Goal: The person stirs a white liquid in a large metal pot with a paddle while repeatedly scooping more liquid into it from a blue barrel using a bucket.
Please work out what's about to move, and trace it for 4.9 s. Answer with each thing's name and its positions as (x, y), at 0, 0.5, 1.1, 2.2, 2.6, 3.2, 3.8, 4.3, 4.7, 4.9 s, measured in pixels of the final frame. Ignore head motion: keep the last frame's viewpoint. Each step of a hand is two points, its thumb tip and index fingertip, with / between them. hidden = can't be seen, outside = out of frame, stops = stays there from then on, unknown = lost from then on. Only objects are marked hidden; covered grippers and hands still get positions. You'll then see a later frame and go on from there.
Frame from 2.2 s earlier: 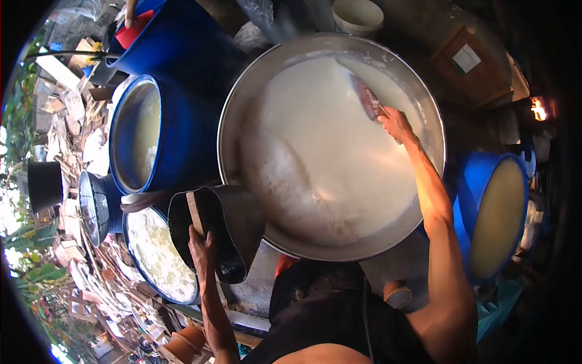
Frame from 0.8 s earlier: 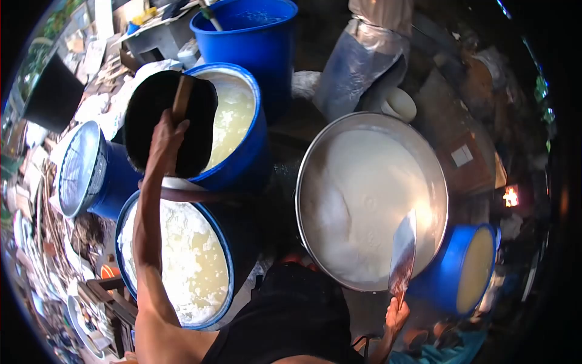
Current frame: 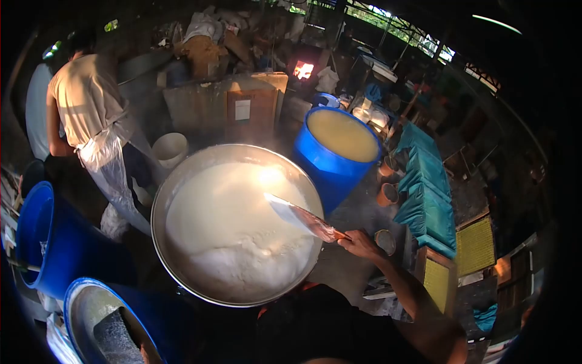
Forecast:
black bucket with wooden handle: (123, 339) (122, 328) (103, 342) (272, 251) (273, 240) (269, 232) (267, 234) stops
metal paddle with wooden handle: (304, 218) (310, 213) (296, 196) (252, 180) (214, 183) (282, 209) (224, 177) (242, 215) (292, 210) (259, 187)
left hand: (145, 342)/(140, 343) (126, 335)/(125, 336) (103, 343)/(99, 344) (264, 243)/(265, 250) (271, 240)/(272, 242) (268, 240)/(271, 244) (268, 245)/(271, 248) stops
right hand: (340, 240)/(347, 239) (343, 231)/(347, 233) (330, 210)/(332, 211) (280, 176)/(283, 177) (235, 178)/(236, 179) (294, 201)/(290, 200) (246, 176)/(247, 177) (261, 208)/(257, 206) (304, 194)/(300, 193) (284, 177)/(287, 176)

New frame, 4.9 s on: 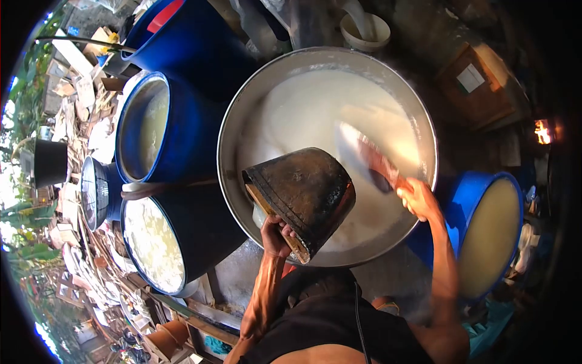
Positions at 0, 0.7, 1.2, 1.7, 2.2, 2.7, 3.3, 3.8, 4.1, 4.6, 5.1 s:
black bucket with wooden handle: (299, 201) (298, 202) (296, 203) (295, 202) (295, 202) (294, 202) (291, 200) (289, 201) (286, 200) (281, 202) (281, 200)
metal paddle with wooden handle: (371, 160) (344, 156) (380, 207) (360, 109) (360, 193) (377, 154) (346, 137) (359, 218) (383, 179) (366, 128) (359, 208)
left hand: (278, 215)/(278, 218) (272, 222)/(281, 210) (270, 222)/(279, 211) (267, 221)/(277, 210) (266, 220)/(277, 209) (265, 218)/(277, 209) (267, 217)/(277, 206) (262, 213)/(276, 202) (258, 213)/(273, 200) (254, 214)/(268, 203) (252, 214)/(268, 202)
right hand: (401, 189)/(404, 192) (365, 179)/(368, 172) (410, 221)/(412, 219) (374, 129)/(377, 128) (380, 214)/(382, 208) (404, 185)/(406, 185) (364, 160)/(368, 155) (388, 238)/(388, 232) (406, 210)/(409, 211) (378, 149)/(382, 146) (379, 229)/(380, 224)

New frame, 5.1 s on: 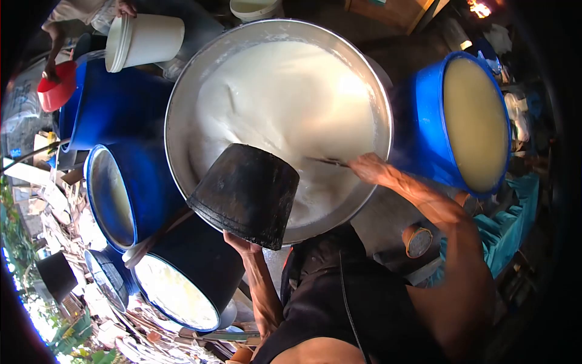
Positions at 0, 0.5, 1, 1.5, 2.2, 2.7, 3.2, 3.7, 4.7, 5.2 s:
black bucket with wooden handle: (245, 195) (246, 196) (239, 210) (230, 211) (205, 238) (195, 270) (191, 261) (192, 256) stops
metal paddle with wooden handle: (326, 161) (310, 104) (273, 92) (323, 167) (250, 74) (275, 138) (328, 172) (248, 81) (329, 181) (259, 79)
left hand: (226, 221)/(234, 203) (227, 222)/(234, 204) (226, 228)/(234, 211) (225, 235)/(232, 216) (192, 272)/(193, 255) (198, 273)/(197, 269) (186, 259)/(183, 260) (187, 253)/(179, 257) stops
right hand: (356, 170)/(355, 165) (355, 118)/(357, 118) (297, 101)/(300, 98) (358, 171)/(356, 166) (278, 84)/(281, 83) (308, 143)/(305, 136) (369, 157)/(370, 152) (271, 86)/(275, 85) (367, 162)/(368, 159) (282, 84)/(286, 84)

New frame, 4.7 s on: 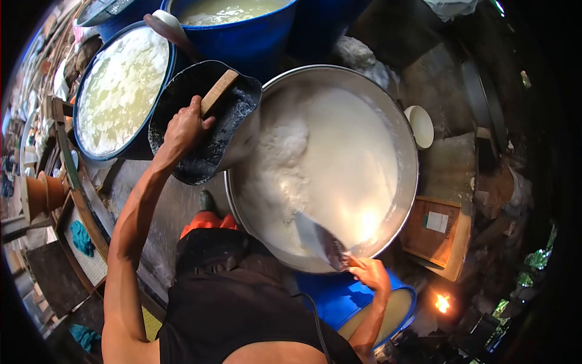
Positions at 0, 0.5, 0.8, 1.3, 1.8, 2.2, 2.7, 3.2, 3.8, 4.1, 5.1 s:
black bucket with wooden handle: (205, 121) (206, 122) (205, 122) (206, 123) (205, 123) (204, 124) (203, 121) outside outside (232, 0) outside
metal paddle with wooden handle: (322, 242) (375, 158) (345, 177) (317, 243) (387, 174) (354, 176) (314, 235) (346, 213) (335, 220) (337, 216) (346, 235)
left hand: (210, 117)/(198, 101) (210, 117)/(199, 102) (211, 117)/(200, 102) (212, 118)/(198, 106) (208, 117)/(197, 103) (212, 117)/(197, 107) (215, 112)/(204, 105) outside outside (240, 23)/(241, 20) outside
right hand: (353, 267)/(353, 266) (374, 177)/(374, 180) (346, 200)/(348, 198) (332, 265)/(336, 263) (383, 201)/(382, 204) (352, 194)/(354, 194) (329, 264)/(333, 263) (329, 258)/(325, 262) (304, 259)/(301, 261) (308, 254)/(305, 256) (323, 267)/(322, 267)

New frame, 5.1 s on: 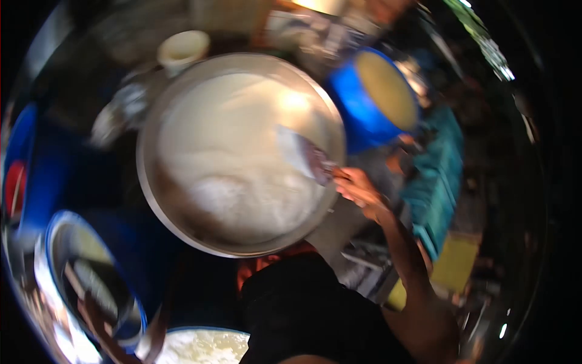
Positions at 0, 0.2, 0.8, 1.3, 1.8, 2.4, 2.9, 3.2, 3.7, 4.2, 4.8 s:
black bucket with wooden handle: (98, 291) (90, 293) (163, 271) (243, 217) (261, 206) (264, 205) (263, 205) (261, 199) (260, 194) (257, 197) (253, 196)
metal paddle with wooden handle: (307, 157) (314, 148) (311, 148) (270, 111) (211, 124) (297, 163) (227, 107) (216, 134) (298, 165) (238, 100) (282, 147)
left hand: (86, 290)/(88, 294) (74, 299)/(80, 308) (141, 282)/(138, 282) (243, 213)/(239, 217) (260, 206)/(261, 209) (260, 213)/(262, 218) (260, 215)/(261, 219) (261, 216)/(261, 218) (259, 214)/(262, 217) (254, 218)/(260, 222) (251, 225)/(253, 216)
right hand: (338, 178)/(338, 179) (345, 171)/(346, 174) (342, 160)/(341, 163) (308, 123)/(306, 123) (236, 122)/(236, 120) (319, 153)/(313, 150) (259, 110)/(256, 109) (239, 132)/(234, 129) (320, 155)/(316, 151) (266, 107)/(265, 107) (305, 148)/(300, 142)

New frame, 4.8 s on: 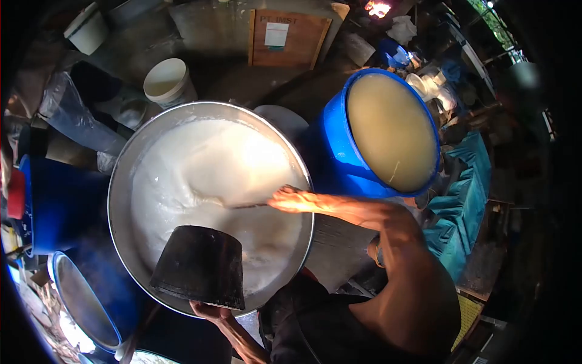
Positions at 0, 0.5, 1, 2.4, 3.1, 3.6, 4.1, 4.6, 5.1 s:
black bucket with wooden handle: (199, 267) (196, 273) (197, 273) (190, 283) (184, 291) (158, 321) (169, 341) (176, 341) (176, 343)
metal paddle with wooden handle: (246, 206) (217, 179) (191, 179) (190, 180) (265, 235) (176, 160) (200, 211) (266, 240) (166, 174)
left hand: (193, 296)/(197, 288) (194, 297)/(191, 284) (191, 301)/(190, 285) (188, 308)/(191, 291) (188, 315)/(191, 300) (163, 348)/(165, 337) (174, 343)/(172, 344) (169, 338)/(168, 344) (171, 339)/(165, 344)
right hand: (276, 205)/(268, 200) (261, 178)/(264, 175) (220, 179)/(219, 173) (213, 179)/(211, 173) (297, 219)/(292, 216) (207, 167)/(211, 165) (229, 209)/(224, 203) (294, 223)/(293, 218) (197, 174)/(199, 172)

